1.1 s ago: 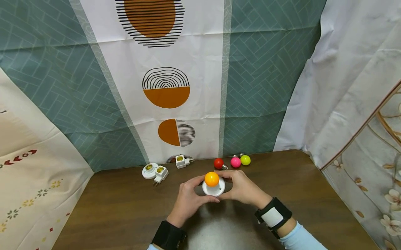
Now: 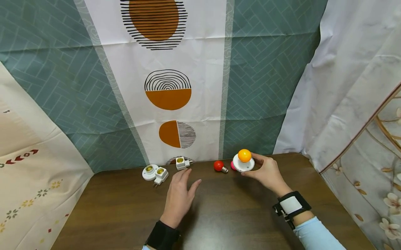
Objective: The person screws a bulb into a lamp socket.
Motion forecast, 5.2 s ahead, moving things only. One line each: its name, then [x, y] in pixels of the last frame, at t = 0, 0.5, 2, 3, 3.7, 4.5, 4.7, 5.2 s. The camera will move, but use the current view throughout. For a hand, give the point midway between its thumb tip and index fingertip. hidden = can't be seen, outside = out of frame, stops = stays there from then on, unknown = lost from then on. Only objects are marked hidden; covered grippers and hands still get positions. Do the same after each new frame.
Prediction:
orange bulb in round white socket: [244, 160] [268, 156] [282, 164] hidden [281, 165] stops
left hand: [194, 176] [188, 178] [191, 186] [172, 173] [142, 169] [146, 172] [147, 172] [148, 175]
right hand: [243, 163] [266, 161] [280, 169] [260, 154] [237, 175] [234, 178] stops

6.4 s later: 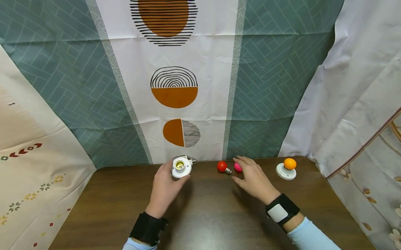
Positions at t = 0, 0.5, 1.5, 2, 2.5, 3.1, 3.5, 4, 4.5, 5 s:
round white lamp socket: [181, 167] [198, 181] [203, 190] [205, 188] [207, 190] [207, 193] [208, 193] [210, 192] stops
red light bulb: [222, 166] [222, 166] [221, 173] [223, 174] [222, 166] [210, 181] [211, 183] [213, 181] stops
left hand: [179, 169] [196, 182] [201, 191] [203, 189] [206, 191] [209, 192] [209, 192] [212, 190] stops
right hand: [231, 169] [222, 168] [218, 174] [219, 176] [217, 168] [206, 183] [207, 185] [209, 182] stops

